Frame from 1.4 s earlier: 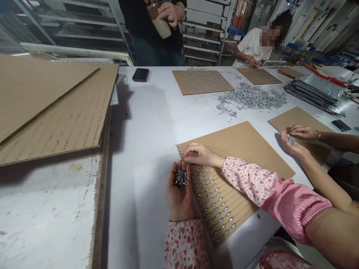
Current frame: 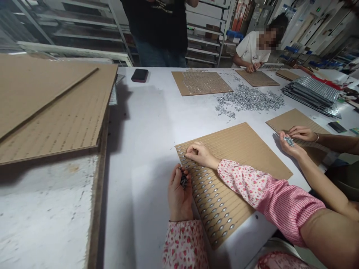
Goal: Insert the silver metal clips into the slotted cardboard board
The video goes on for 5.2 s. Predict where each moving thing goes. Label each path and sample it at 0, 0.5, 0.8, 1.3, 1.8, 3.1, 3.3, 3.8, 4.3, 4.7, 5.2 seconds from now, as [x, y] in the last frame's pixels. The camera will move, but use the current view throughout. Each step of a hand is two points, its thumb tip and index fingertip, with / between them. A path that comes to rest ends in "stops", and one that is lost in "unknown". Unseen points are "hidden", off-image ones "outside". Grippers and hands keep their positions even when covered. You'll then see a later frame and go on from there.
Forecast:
right hand: [185, 155]/[188, 155] [183, 151]/[186, 153] [190, 147]/[188, 147] [188, 149]/[187, 149] [188, 149]/[189, 150] [187, 145]/[187, 146] [185, 146]/[187, 148] [183, 170]/[182, 166] [185, 142]/[186, 142] [184, 143]/[187, 143] [182, 172]/[180, 169]

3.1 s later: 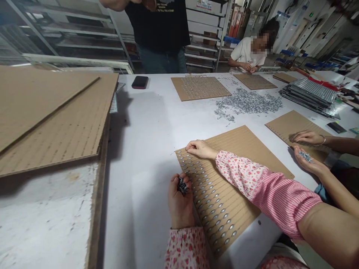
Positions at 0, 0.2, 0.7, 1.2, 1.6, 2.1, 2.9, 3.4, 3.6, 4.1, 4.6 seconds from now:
left hand: [179, 176]/[178, 176] [181, 175]/[180, 174] [181, 173]/[182, 176] [178, 177]/[179, 175] [177, 179]/[177, 174] [180, 176]/[179, 170] [181, 179]/[180, 174] [186, 178]/[186, 169] [190, 175]/[191, 168] [183, 178]/[182, 174] [185, 174]/[184, 171]
right hand: [188, 151]/[187, 151] [186, 151]/[187, 153] [183, 176]/[183, 172] [186, 147]/[187, 147] [185, 148]/[187, 148] [183, 178]/[181, 175] [197, 158]/[197, 159] [192, 163]/[192, 163] [188, 176]/[187, 177] [196, 151]/[198, 154] [195, 154]/[198, 155]

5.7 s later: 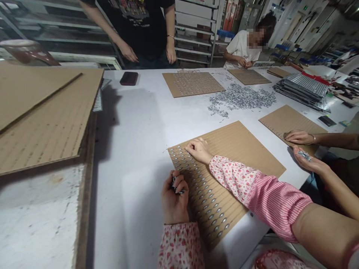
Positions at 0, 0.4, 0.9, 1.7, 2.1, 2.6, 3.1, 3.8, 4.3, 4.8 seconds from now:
handful of silver metal clips: [176, 185] [178, 188] [169, 185] [179, 185] [177, 182] [175, 183] [178, 182] [182, 181] [209, 228] [246, 250]
left hand: [174, 178]/[171, 174] [171, 176]/[168, 173] [166, 178]/[162, 172] [175, 172]/[174, 171] [175, 172]/[175, 172] [172, 174]/[170, 173] [176, 171]/[176, 170] [181, 170]/[182, 169] [208, 214]/[209, 208] [242, 231]/[241, 232]
right hand: [186, 148]/[189, 151] [182, 153]/[185, 154] [183, 148]/[186, 149] [183, 150]/[184, 151] [179, 165]/[181, 163] [185, 144]/[186, 145] [185, 144]/[186, 144] [224, 192]/[225, 192] [235, 219]/[235, 218] [242, 233]/[241, 228]

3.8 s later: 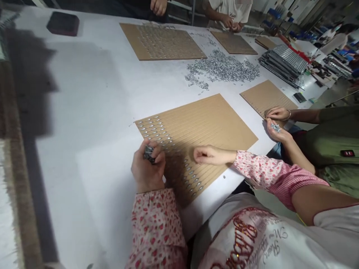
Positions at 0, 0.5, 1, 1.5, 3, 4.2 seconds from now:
handful of silver metal clips: [149, 154] [179, 193] [212, 205] [216, 204] [213, 205] [210, 202]
left hand: [147, 143]/[147, 142] [178, 182]/[180, 177] [210, 192]/[210, 193] [215, 191]/[216, 192] [210, 191]/[211, 188] [209, 190]/[208, 185]
right hand: [195, 161]/[198, 162] [207, 184]/[208, 183] [211, 193]/[211, 190] [209, 176]/[210, 177] [204, 174]/[206, 174] [207, 169]/[206, 170]

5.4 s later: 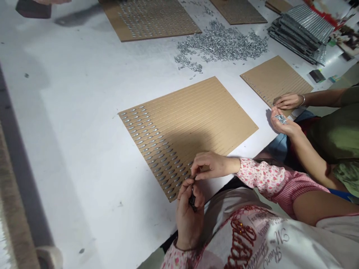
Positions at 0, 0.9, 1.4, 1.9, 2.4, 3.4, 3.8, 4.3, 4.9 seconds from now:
right hand: [194, 182]/[194, 178] [188, 161]/[187, 159] [185, 160]/[189, 158] [190, 174]/[190, 174] [189, 152]/[190, 152] [182, 157]/[186, 157] [193, 180]/[192, 175] [206, 166]/[208, 166] [205, 171]/[205, 174]

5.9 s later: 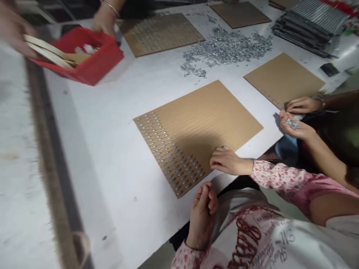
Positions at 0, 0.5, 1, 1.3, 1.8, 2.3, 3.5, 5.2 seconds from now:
left hand: [209, 186]/[212, 185] [211, 187]/[210, 183] [207, 182]/[209, 179] [209, 184]/[210, 179] [211, 183]/[209, 182] [212, 185]/[210, 182] [208, 181]/[210, 179] [198, 181]/[200, 181]
right hand: [212, 168]/[214, 168] [208, 169]/[212, 167] [210, 172]/[211, 172] [209, 165]/[212, 165] [207, 165]/[211, 165] [208, 169]/[211, 165] [204, 163]/[206, 163] [202, 156]/[202, 158]

